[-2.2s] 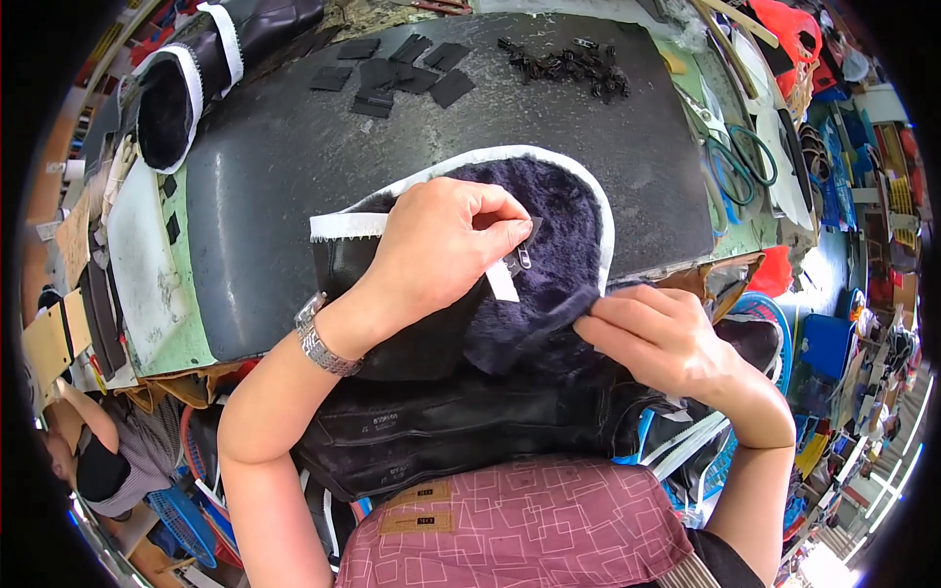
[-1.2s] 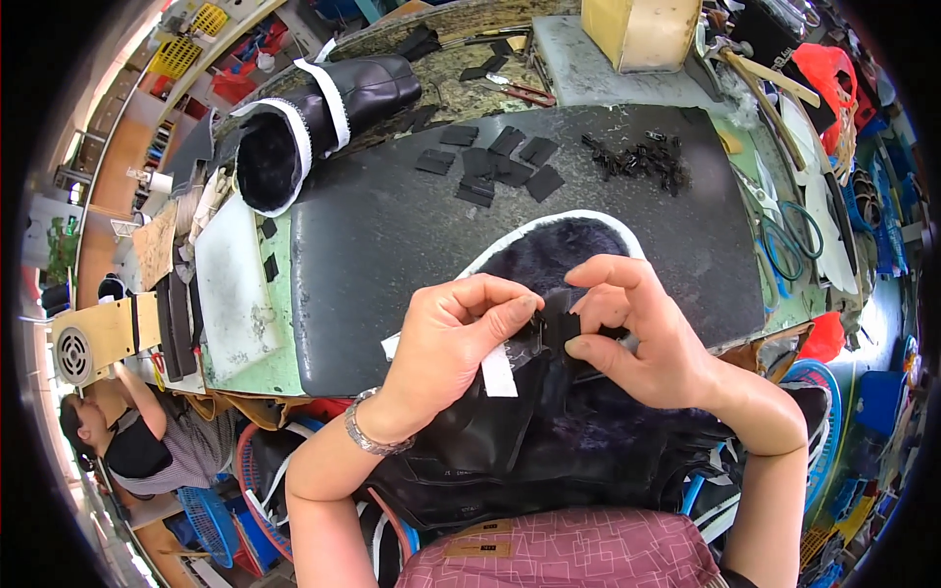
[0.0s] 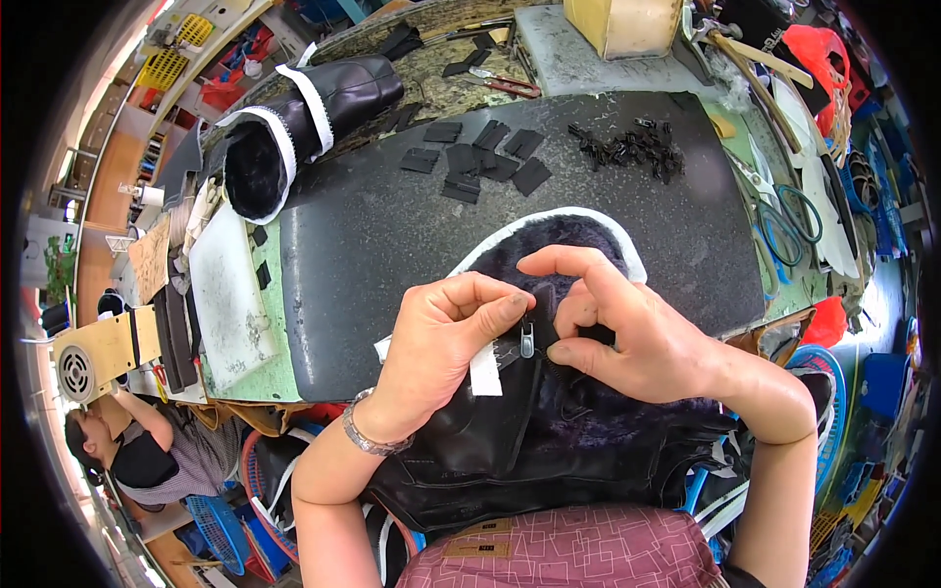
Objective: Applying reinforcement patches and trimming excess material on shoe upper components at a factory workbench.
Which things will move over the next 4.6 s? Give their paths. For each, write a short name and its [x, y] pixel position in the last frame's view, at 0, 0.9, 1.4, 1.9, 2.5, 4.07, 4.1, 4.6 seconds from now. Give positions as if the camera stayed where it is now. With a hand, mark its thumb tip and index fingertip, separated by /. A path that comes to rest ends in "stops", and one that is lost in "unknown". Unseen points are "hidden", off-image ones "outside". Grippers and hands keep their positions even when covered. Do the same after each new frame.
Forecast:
black fur-lined boot upper with white trim: [529, 338] [527, 340] [533, 336] [478, 247] [460, 277] [569, 300] stops
green-handled scissors: [779, 210] [779, 210] [779, 210] [779, 210] [779, 210] [708, 278] stops
dark metal zipper slider: [526, 340] hidden hidden [643, 260] [591, 217] hidden hidden hidden
left hand: [517, 301]/[527, 297] [534, 306]/[538, 315] [562, 311]/[553, 321] [427, 324]/[423, 299] [442, 369]/[446, 340] [591, 273]/[581, 256] [592, 271]/[581, 256] [579, 258]/[574, 249]
right hand: [567, 352]/[533, 266] [570, 380]/[549, 362] [579, 366]/[560, 349] [598, 286]/[628, 199] [561, 268]/[596, 154] [752, 311]/[748, 244] [751, 312]/[749, 245] [746, 325]/[753, 255]

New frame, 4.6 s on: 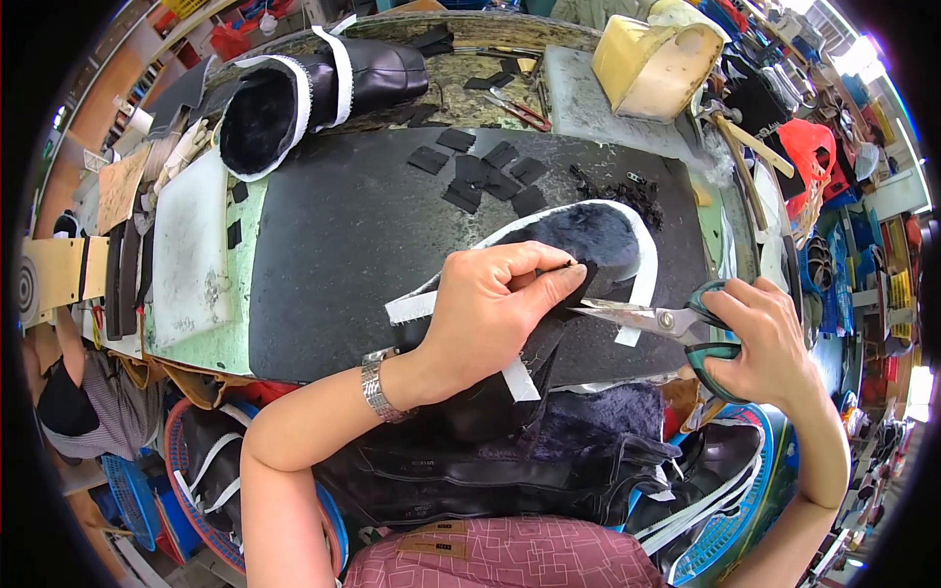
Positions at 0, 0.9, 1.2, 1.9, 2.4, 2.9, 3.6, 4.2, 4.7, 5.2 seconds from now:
black fur-lined boot upper with white trim: [541, 323] [541, 326] [470, 366] [277, 113] [279, 103] stops
black fur-lined boot upper with white trim: hidden hidden [579, 445] [579, 445] [535, 438] [519, 360] [558, 354] [556, 359] [547, 361] [546, 363]
green-handled scissors: [676, 322] [647, 333] [745, 284] [725, 282] stops
dark metal zipper slider: hidden hidden hidden hidden hidden hidden hidden [658, 221] [611, 296] [599, 297]
left hand: [577, 281]/[571, 273] [570, 267]/[567, 245] [434, 369]/[415, 370] [248, 73]/[247, 76] [299, 422]/[330, 414] [321, 418]/[341, 394] [564, 331]/[598, 291] [578, 329]/[564, 321] [578, 306]/[587, 276] [589, 293]/[586, 289]
right hand: [700, 363]/[715, 307] [652, 378]/[700, 346] [730, 267]/[736, 297] [627, 499]/[605, 433] [742, 453]/[732, 437] [643, 351]/[638, 329] [652, 232]/[667, 234] [662, 231]/[666, 223] [622, 285]/[612, 271] [605, 292]/[625, 244]

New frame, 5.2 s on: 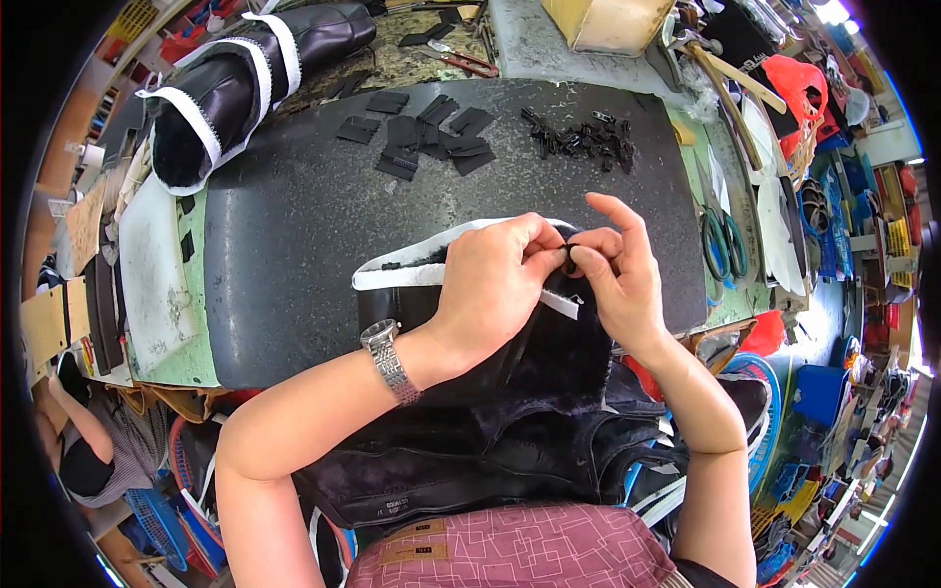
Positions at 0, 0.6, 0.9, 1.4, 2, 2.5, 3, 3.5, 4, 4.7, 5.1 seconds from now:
black fur-lined boot upper with white trim: [515, 338] [520, 346] [522, 351] [515, 347] [522, 340] [520, 343] [492, 376] [500, 382] [503, 390] [501, 392] [497, 384]
dark metal zipper slider: [569, 257] hidden hidden hidden hidden hidden [488, 271] [499, 294] hidden hidden hidden
left hand: [556, 254]/[552, 249] [578, 267]/[569, 250] [580, 265]/[578, 258] [577, 282]/[577, 275] [578, 260]/[573, 256] [558, 266]/[565, 256] [474, 250]/[489, 240] [485, 282]/[499, 270] [482, 302]/[486, 297] [485, 309]/[499, 304] [495, 303]/[506, 301]
right hand: [576, 251]/[594, 192] [604, 421]/[607, 407] [586, 405]/[595, 387] [588, 403]/[575, 384] [575, 384]/[582, 377] [587, 342]/[602, 332] [537, 337]/[548, 236] [538, 341]/[528, 215] [532, 334]/[540, 221] [527, 336]/[521, 281] [529, 393]/[524, 378]

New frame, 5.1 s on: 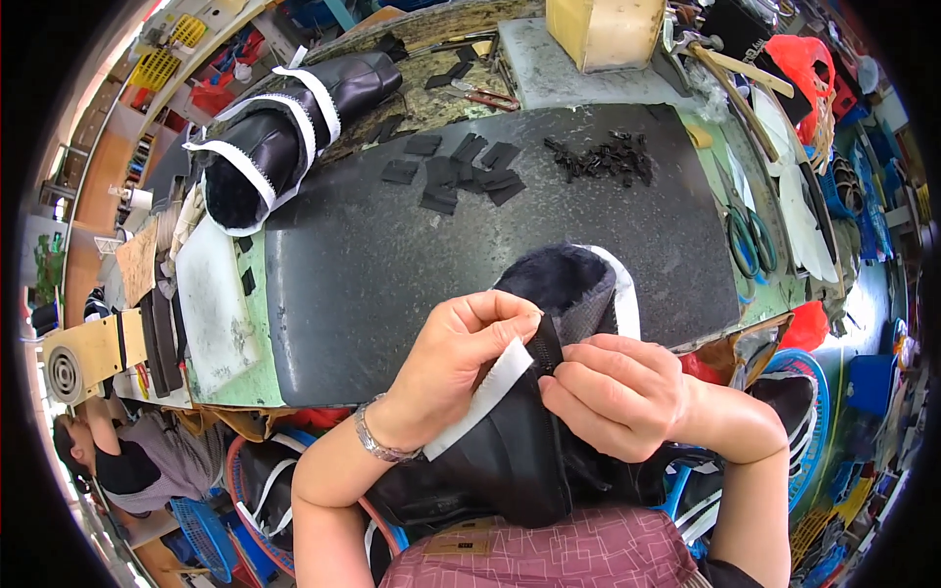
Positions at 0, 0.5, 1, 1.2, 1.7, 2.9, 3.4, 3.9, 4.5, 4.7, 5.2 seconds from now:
black fur-lined boot upper with white trim: [532, 390] [531, 390] [583, 302] [572, 280] [574, 380] [572, 378] [457, 246] [424, 308] [504, 302] [543, 311] [555, 313]
green-handled scissors: [744, 228] [744, 228] [744, 228] [744, 228] [744, 228] [744, 228] [744, 228] [744, 228] [744, 228] [737, 218] [717, 288]
left hand: [527, 319]/[537, 316] [527, 317]/[538, 319] [549, 314]/[544, 317] [567, 291]/[564, 286] [553, 314]/[546, 328] [550, 319]/[545, 340] [384, 278]/[383, 235] [406, 390]/[391, 356] [465, 262]/[460, 247] [582, 286]/[573, 267] [599, 289]/[586, 281]
right hand: [563, 397]/[555, 382] [563, 400]/[552, 385] [571, 377]/[549, 361] [580, 334]/[568, 334] [580, 352]/[570, 354] [579, 366]/[564, 369] [579, 289]/[604, 213] [531, 305]/[559, 175] [720, 237]/[728, 215] [746, 246]/[755, 227] [752, 322]/[758, 266]

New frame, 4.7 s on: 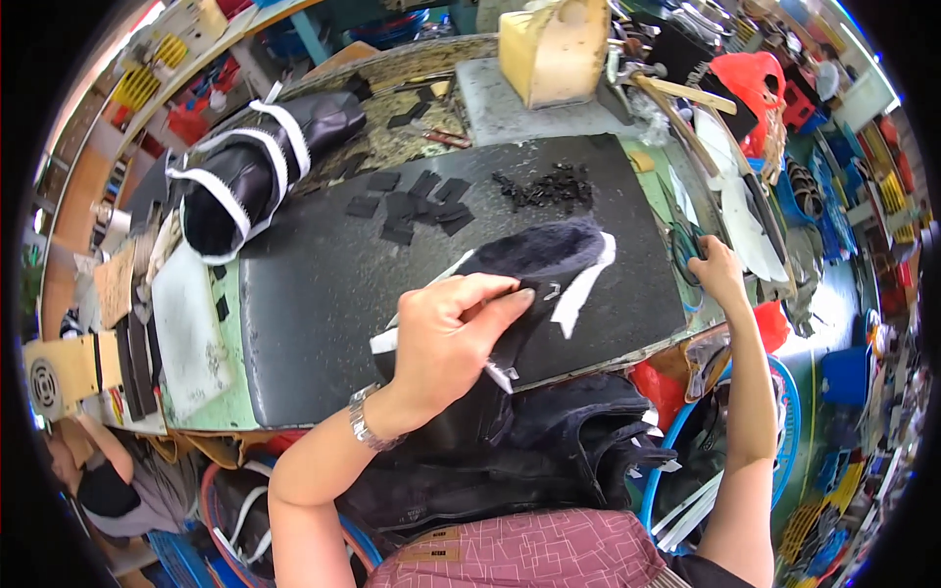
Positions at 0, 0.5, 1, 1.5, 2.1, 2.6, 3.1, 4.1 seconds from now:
black fur-lined boot upper with white trim: [493, 331] [501, 332] [504, 332] [502, 332] [236, 346] [190, 234] [200, 239] [200, 239]
black fur-lined boot upper with white trim: hidden hidden hidden hidden [447, 455] [447, 455] [506, 449] [503, 346]
green-handled scissors: [682, 235] [650, 298] [616, 322] [605, 324] [713, 227] [689, 228] stops
left hand: [522, 302]/[513, 287] [536, 304]/[525, 299] [534, 300]/[530, 292] [532, 288]/[528, 290] [161, 363]/[177, 377] [182, 198]/[168, 200] [364, 468]/[375, 440] [529, 354]/[507, 346]
right hand: [693, 261]/[702, 243] [691, 326]/[692, 274] [645, 364]/[679, 324] [618, 370]/[673, 338] [722, 248]/[739, 233] [602, 487]/[570, 440] [661, 405]/[630, 399] [584, 200]/[594, 196]

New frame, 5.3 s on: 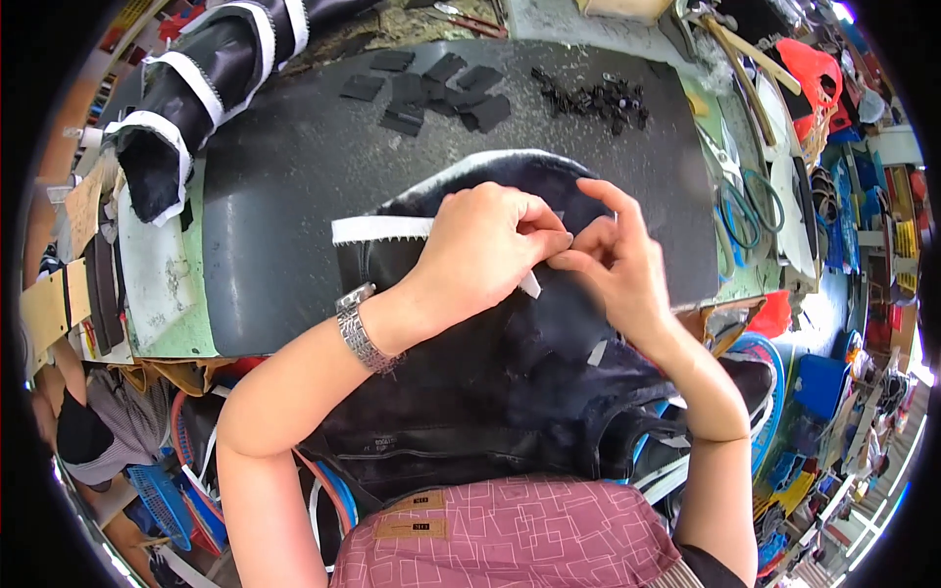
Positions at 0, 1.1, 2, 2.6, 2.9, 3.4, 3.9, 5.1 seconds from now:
black fur-lined boot upper with white trim: [507, 301] [494, 281] [496, 289] [482, 280] [478, 279] [467, 275] [384, 243] [556, 256]
dark metal zipper slider: [566, 247] [503, 262] [515, 276] hidden hidden hidden [571, 180] hidden
left hand: [556, 243]/[549, 239] [519, 224]/[518, 229] [521, 254]/[514, 261] [515, 235]/[511, 249] [512, 230]/[508, 249] [523, 215]/[509, 222] [339, 348]/[328, 294] [581, 212]/[573, 197]
right hand: [561, 259]/[581, 188] [553, 271]/[565, 194] [534, 288]/[539, 194] [535, 303]/[529, 272] [532, 304]/[528, 283] [548, 301]/[544, 281] [526, 241]/[576, 127] [746, 221]/[754, 192]

